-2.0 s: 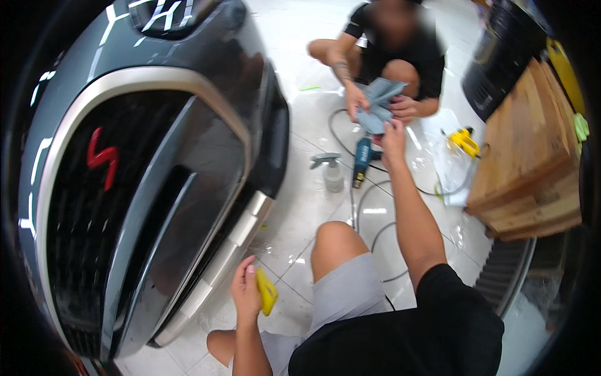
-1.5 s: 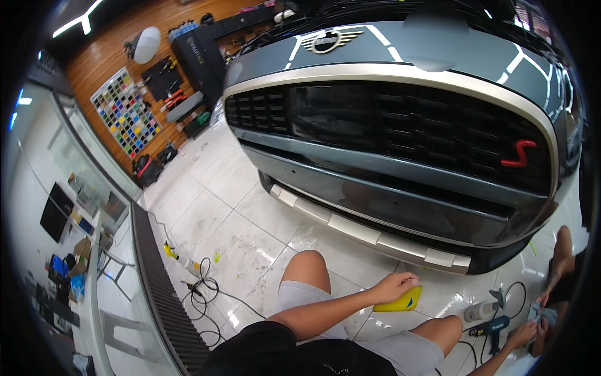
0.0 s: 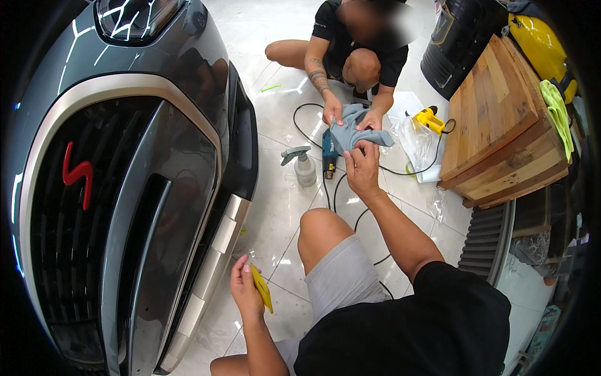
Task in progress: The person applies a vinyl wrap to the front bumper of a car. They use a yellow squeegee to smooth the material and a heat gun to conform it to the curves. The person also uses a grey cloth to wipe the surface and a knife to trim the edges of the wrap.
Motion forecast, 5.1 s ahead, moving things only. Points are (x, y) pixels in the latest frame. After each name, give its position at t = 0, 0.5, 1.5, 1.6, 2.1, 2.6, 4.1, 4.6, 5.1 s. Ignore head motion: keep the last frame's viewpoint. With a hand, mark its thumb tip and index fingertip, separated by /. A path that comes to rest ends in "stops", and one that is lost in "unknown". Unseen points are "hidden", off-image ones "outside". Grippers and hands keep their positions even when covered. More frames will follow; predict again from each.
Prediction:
grey cloth: (355, 130) (344, 136) (364, 33) (368, 25) (289, 237) (218, 277) (255, 231) (249, 219) (240, 204)
yellow squeegee: (262, 289) (261, 281) (255, 276) (251, 279) (312, 340) (253, 274) hidden hidden hidden
left hand: (246, 266)/(247, 257) (241, 260)/(251, 253) (229, 265)/(241, 261) (227, 267)/(239, 263) (302, 307)/(294, 281) (223, 275)/(228, 275) (239, 218)/(229, 208) (224, 197)/(229, 206) (230, 212)/(237, 207)
right hand: (347, 154)/(352, 155) (343, 152)/(346, 153) (335, 56)/(336, 56) (343, 51)/(342, 53) (324, 291)/(321, 282) (261, 276)/(256, 260) (241, 212)/(235, 212) (261, 209)/(258, 193) (237, 179)/(241, 167)

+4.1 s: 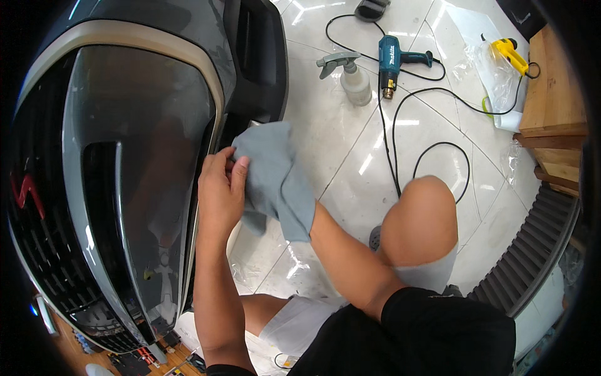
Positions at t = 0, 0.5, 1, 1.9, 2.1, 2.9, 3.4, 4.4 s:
grey cloth: (274, 177) (266, 159) (262, 133) (247, 157) (240, 168) (220, 248) (213, 269) (201, 306)
left hand: (249, 160)/(236, 145) (227, 132)/(239, 141) (248, 145)/(260, 136) (232, 167)/(240, 159) (224, 180)/(231, 170) (206, 254)/(205, 236) (200, 274)/(198, 260) (187, 306)/(187, 300)
right hand: (253, 150)/(246, 149) (282, 145)/(283, 119) (254, 101)/(261, 84) (242, 119)/(250, 103) (238, 132)/(248, 115) (212, 223)/(220, 205) (207, 251)/(214, 236) (194, 297)/(201, 287)

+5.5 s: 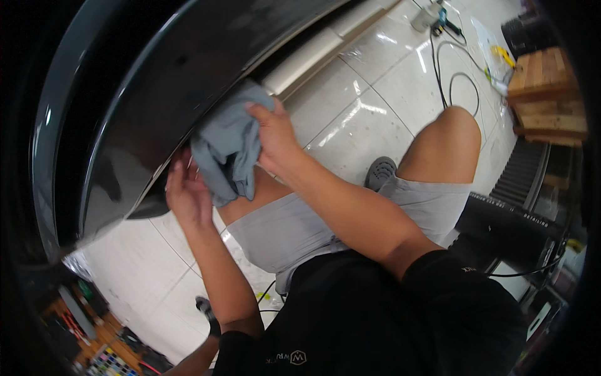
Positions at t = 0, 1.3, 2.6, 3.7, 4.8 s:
grey cloth: (230, 141) (328, 43) (335, 25) (343, 24) (314, 44)
left hand: (175, 164)/(179, 150) (265, 55)/(270, 47) unknown
right hand: (246, 107)/(247, 97) (348, 21)/(342, 22) outside/(353, 3) (357, 2)/outside (339, 10)/(344, 6)

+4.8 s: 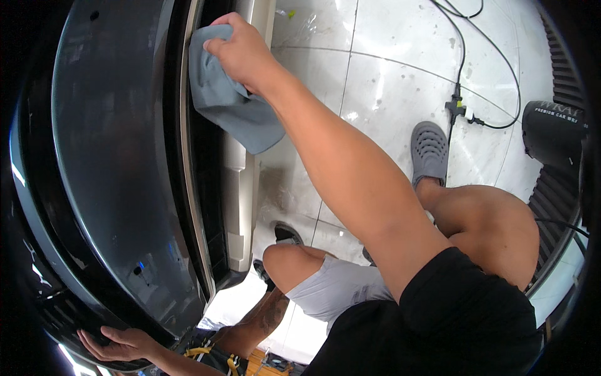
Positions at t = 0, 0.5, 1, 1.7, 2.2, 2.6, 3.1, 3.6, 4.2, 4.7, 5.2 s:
grey cloth: (227, 97) (221, 182) (219, 234) (222, 263) (235, 284) (246, 246) (230, 253) (227, 247) (228, 223) (237, 193) (223, 203)
left hand: (97, 328)/(82, 329) (95, 332)/(80, 326) (93, 325)/(84, 319) (93, 319)/(90, 318) unknown
right hand: (208, 45)/(215, 29) (205, 147)/(209, 128) (209, 212)/(212, 197) (218, 253)/(221, 237) (224, 282)/(228, 267) (236, 227)/(238, 216) (220, 245)/(222, 233) (213, 230)/(216, 224) (207, 193)/(213, 188) (218, 159)/(221, 154) (206, 156)/(209, 151)

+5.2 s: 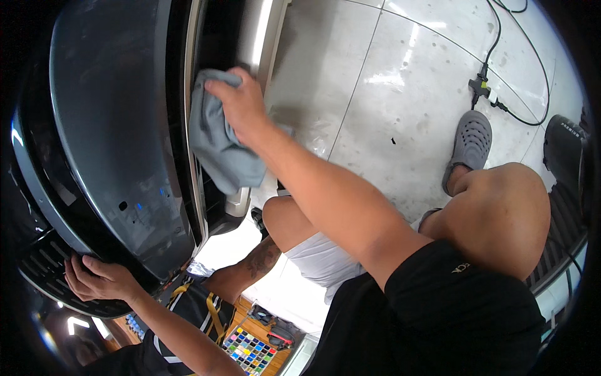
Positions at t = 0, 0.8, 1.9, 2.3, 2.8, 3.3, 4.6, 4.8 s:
grey cloth: (221, 136) (230, 67) outside outside outside outside (441, 109) (454, 108)
right hand: (209, 85)/(214, 81) (222, 13)/(230, 19) unknown

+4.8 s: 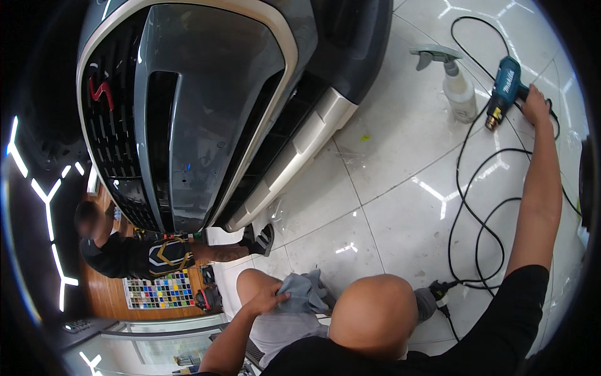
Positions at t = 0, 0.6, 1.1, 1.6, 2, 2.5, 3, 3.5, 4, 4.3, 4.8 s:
grey cloth: (302, 292) (316, 254) (306, 249) (296, 264) (303, 276) (298, 278) (292, 280) (294, 278) (283, 281) (299, 276) (308, 265)
teal corded heat gun: (506, 85) (503, 200) (301, 250) (283, 240) (257, 255) (236, 264) (232, 262) (223, 263) (231, 258) (243, 250) (284, 217)
left hand: (290, 296)/(290, 293) (305, 256)/(311, 251) (298, 249)/(303, 243) (292, 260)/(297, 255) (302, 269)/(307, 264) (289, 264)/(293, 255) (289, 263)/(292, 253) (291, 263)/(298, 254) (281, 255)/(282, 245) (304, 263)/(309, 255) (308, 259)/(312, 252)
right hand: (530, 106)/(533, 86) (515, 248)/(525, 217) (354, 264)/(366, 242) (321, 249)/(324, 236) (290, 256)/(276, 245) (265, 262)/(251, 253) (256, 259)/(246, 252) (239, 258)/(233, 253) (253, 256)/(244, 249) (275, 252)/(261, 241) (327, 229)/(312, 213)

